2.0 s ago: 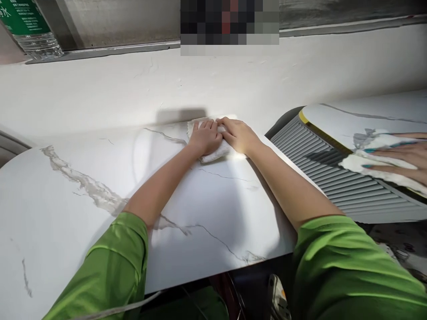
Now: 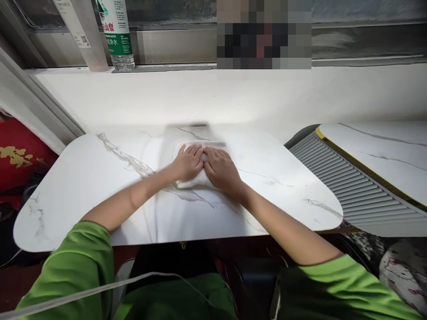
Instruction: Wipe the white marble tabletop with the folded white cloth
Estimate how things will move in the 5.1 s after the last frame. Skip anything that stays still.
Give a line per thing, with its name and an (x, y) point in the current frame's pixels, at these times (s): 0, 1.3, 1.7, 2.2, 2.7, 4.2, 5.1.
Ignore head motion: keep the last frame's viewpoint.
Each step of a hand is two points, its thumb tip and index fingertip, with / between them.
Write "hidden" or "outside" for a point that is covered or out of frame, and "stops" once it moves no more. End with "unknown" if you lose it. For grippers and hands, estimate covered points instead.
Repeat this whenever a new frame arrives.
folded white cloth: (202, 168) (178, 142) (173, 178) (150, 193) (149, 145) (87, 182) (114, 150)
left hand: (202, 160)/(203, 149) (177, 137)/(180, 131) (170, 172)/(175, 159) (146, 185)/(148, 170) (143, 139)/(147, 132) (81, 177)/(89, 165) (110, 146)/(113, 139)
right hand: (206, 161)/(200, 152) (180, 138)/(176, 135) (174, 172)/(171, 162) (153, 184)/(145, 175) (148, 139)/(144, 134) (81, 181)/(85, 169) (113, 147)/(112, 142)

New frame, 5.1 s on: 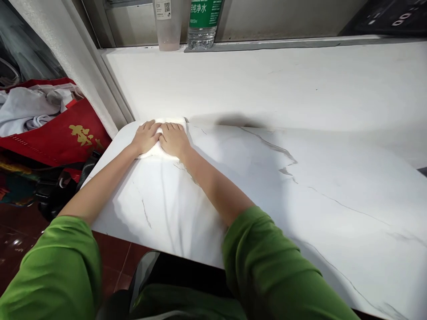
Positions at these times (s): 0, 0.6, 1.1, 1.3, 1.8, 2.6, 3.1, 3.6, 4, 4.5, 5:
folded white cloth: (161, 139) (196, 212) (204, 170) (216, 145) (240, 156) (288, 174) (275, 145) (374, 240) (409, 237) (336, 150) (331, 155)
left hand: (159, 134)/(162, 125) (192, 205)/(195, 183) (203, 162)/(206, 149) (213, 140)/(216, 131) (241, 151)/(242, 138) (293, 168)/(290, 151) (282, 138)/(279, 126) (393, 237)/(371, 203) (424, 219)/(414, 190) (354, 139)/(347, 129) (345, 147)/(341, 133)
right hand: (162, 135)/(161, 129) (197, 212)/(192, 190) (209, 166)/(202, 155) (220, 143)/(213, 136) (246, 153)/(238, 141) (299, 170)/(284, 155) (285, 141)/(274, 130) (396, 233)/(361, 208) outside/(402, 197) (359, 143)/(340, 134) (350, 151)/(334, 139)

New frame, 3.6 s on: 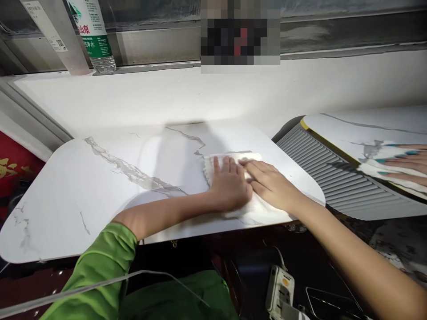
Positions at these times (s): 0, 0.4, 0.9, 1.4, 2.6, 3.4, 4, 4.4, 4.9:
folded white cloth: (243, 187) (258, 178) (225, 136) (222, 140) (193, 147) (186, 156) (164, 202) (154, 152) (154, 147)
left hand: (246, 181)/(238, 164) (258, 166)/(254, 151) (228, 127)/(226, 121) (223, 133)/(223, 125) (191, 140)/(193, 132) (185, 149)/(185, 139) (161, 196)/(165, 178) (151, 148)/(155, 140) (149, 144)/(153, 136)
right hand: (248, 178)/(235, 169) (265, 165)/(251, 156) (232, 129)/(223, 125) (228, 135)/(221, 129) (196, 141)/(190, 136) (189, 150)/(183, 143) (166, 197)/(158, 184) (155, 148)/(152, 144) (155, 143)/(151, 140)

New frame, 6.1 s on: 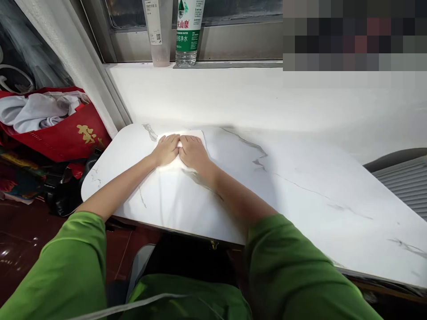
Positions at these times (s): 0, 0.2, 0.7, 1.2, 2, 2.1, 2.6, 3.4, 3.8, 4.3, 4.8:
folded white cloth: (179, 151) (182, 140) (178, 142) (121, 184) (142, 136) (144, 135) (136, 156) (156, 157) (174, 143) (189, 193) (213, 165)
left hand: (178, 148)/(183, 139) (179, 137)/(186, 130) (176, 139)/(181, 131) (122, 179)/(130, 165) (142, 132)/(147, 127) (143, 130)/(147, 125) (133, 152)/(138, 143) (154, 154)/(156, 145) (171, 140)/(173, 132) (189, 186)/(191, 170) (214, 159)/(216, 149)
right hand: (182, 148)/(179, 141) (184, 136)/(180, 132) (180, 139)/(178, 135) (123, 180)/(124, 167) (143, 132)/(142, 129) (144, 131)/(143, 127) (135, 154)/(136, 145) (159, 154)/(154, 148) (177, 140)/(172, 135) (193, 188)/(189, 173) (219, 160)/(214, 150)

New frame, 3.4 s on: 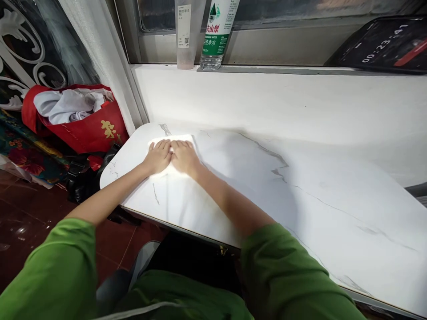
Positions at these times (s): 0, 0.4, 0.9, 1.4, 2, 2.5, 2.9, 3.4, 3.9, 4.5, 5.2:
folded white cloth: (171, 156) (189, 143) (202, 194) (229, 169) (238, 149) (245, 208) (266, 201) (264, 146) (279, 172) (323, 242) (308, 156)
left hand: (170, 152)/(172, 144) (188, 140)/(190, 133) (203, 188)/(206, 172) (230, 163)/(234, 153) (239, 144)/(242, 135) (250, 204)/(254, 185) (270, 193)/(271, 176) (268, 138)/(271, 132) (282, 166)/(281, 153) (335, 241)/(326, 211) (317, 149)/(315, 140)
right hand: (174, 153)/(170, 147) (193, 141)/(189, 135) (207, 190)/(204, 175) (236, 164)/(231, 154) (246, 146)/(240, 138) (257, 207)/(250, 188) (278, 196)/(267, 180) (274, 140)/(266, 134) (289, 168)/(278, 157) (338, 240)/(320, 221) (323, 152)/(309, 142)

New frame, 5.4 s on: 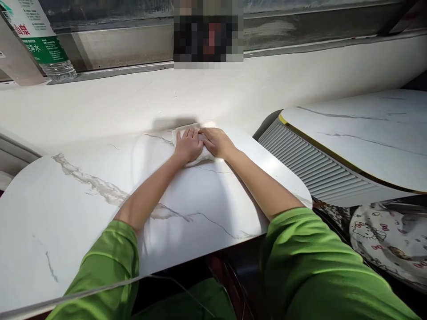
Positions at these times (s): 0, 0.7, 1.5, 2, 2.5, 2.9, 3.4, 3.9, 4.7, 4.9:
folded white cloth: (198, 145) (262, 197) (218, 135) (218, 158) (211, 204) (188, 155) (180, 143) (172, 203) (148, 154) (147, 149)
left hand: (200, 139)/(197, 130) (270, 192)/(256, 169) (220, 127)/(219, 120) (219, 153)/(215, 141) (214, 198)/(208, 177) (187, 151)/(186, 140) (178, 139)/(179, 130) (169, 199)/(168, 178) (143, 150)/(146, 139) (142, 144)/(146, 135)
right hand: (204, 140)/(197, 134) (271, 188)/(252, 177) (222, 123)/(215, 122) (222, 152)/(213, 145) (217, 196)/(205, 183) (187, 147)/(182, 145) (178, 134)/(174, 133) (172, 197)/(165, 181) (143, 150)/(141, 142) (142, 145)/(140, 138)

